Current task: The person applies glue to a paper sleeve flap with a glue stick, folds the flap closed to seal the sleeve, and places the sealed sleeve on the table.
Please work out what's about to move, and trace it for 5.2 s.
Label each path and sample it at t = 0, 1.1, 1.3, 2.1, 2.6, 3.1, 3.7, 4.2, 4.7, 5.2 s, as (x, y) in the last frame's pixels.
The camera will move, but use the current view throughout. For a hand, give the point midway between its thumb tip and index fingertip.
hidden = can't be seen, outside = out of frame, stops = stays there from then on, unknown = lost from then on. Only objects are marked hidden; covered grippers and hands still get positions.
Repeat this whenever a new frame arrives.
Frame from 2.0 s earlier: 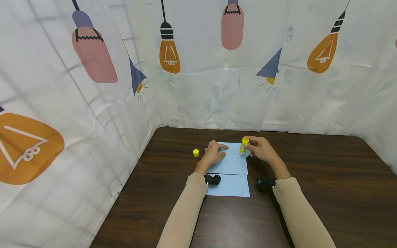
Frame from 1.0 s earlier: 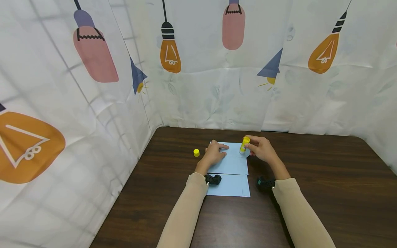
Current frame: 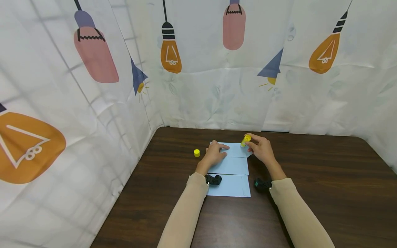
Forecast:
yellow glue stick: (246, 141) (245, 142) (244, 145) (245, 148) (249, 145) (255, 142) (260, 143) (263, 143) (265, 143) (266, 142)
left hand: (223, 152) (223, 152) (223, 152) (223, 152) (223, 152) (223, 152) (223, 152) (224, 151) (229, 150) (233, 148)
right hand: (242, 139) (241, 140) (240, 141) (241, 144) (246, 139) (254, 138) (260, 139) (264, 139) (266, 138) (267, 139)

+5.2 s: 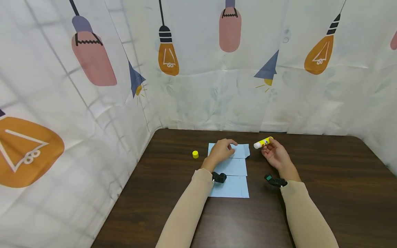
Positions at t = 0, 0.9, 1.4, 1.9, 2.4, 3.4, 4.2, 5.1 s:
left hand: (231, 148) (242, 149) (245, 149) (248, 149) (247, 149) (238, 151) (237, 148) (238, 151)

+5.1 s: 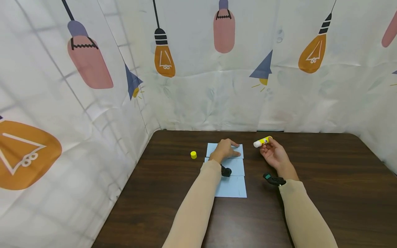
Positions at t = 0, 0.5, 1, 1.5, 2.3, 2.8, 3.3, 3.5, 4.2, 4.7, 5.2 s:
yellow glue stick: (262, 142) (262, 141) (262, 142) (261, 141) (262, 145) (254, 146) (243, 151) (241, 151) (237, 151) stops
left hand: (235, 151) (235, 152) (235, 153) (236, 153) (238, 155) (234, 160) (231, 153) (230, 153) (227, 151) stops
right hand: (264, 140) (264, 139) (264, 139) (263, 139) (262, 141) (255, 146) (245, 150) (242, 150) (241, 153) stops

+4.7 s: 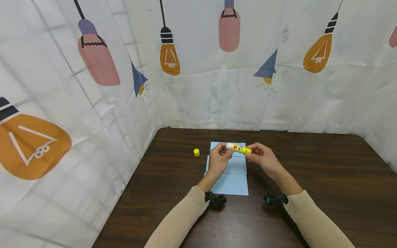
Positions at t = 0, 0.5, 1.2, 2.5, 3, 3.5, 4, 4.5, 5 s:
left hand: (228, 148) (228, 148) (227, 147) (227, 148) (227, 148) (227, 148) (227, 148) (229, 149) (204, 152)

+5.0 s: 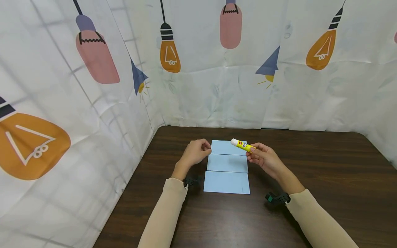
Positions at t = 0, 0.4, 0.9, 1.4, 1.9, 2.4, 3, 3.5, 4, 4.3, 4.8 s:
yellow glue stick cap: (197, 151) (197, 150) (197, 150) (197, 150) (206, 141) (218, 141) (227, 145) (227, 147) (228, 149) stops
left hand: (205, 150) (192, 150) (192, 151) (192, 152) (200, 143) (212, 143) (220, 148) (220, 150) (222, 151) stops

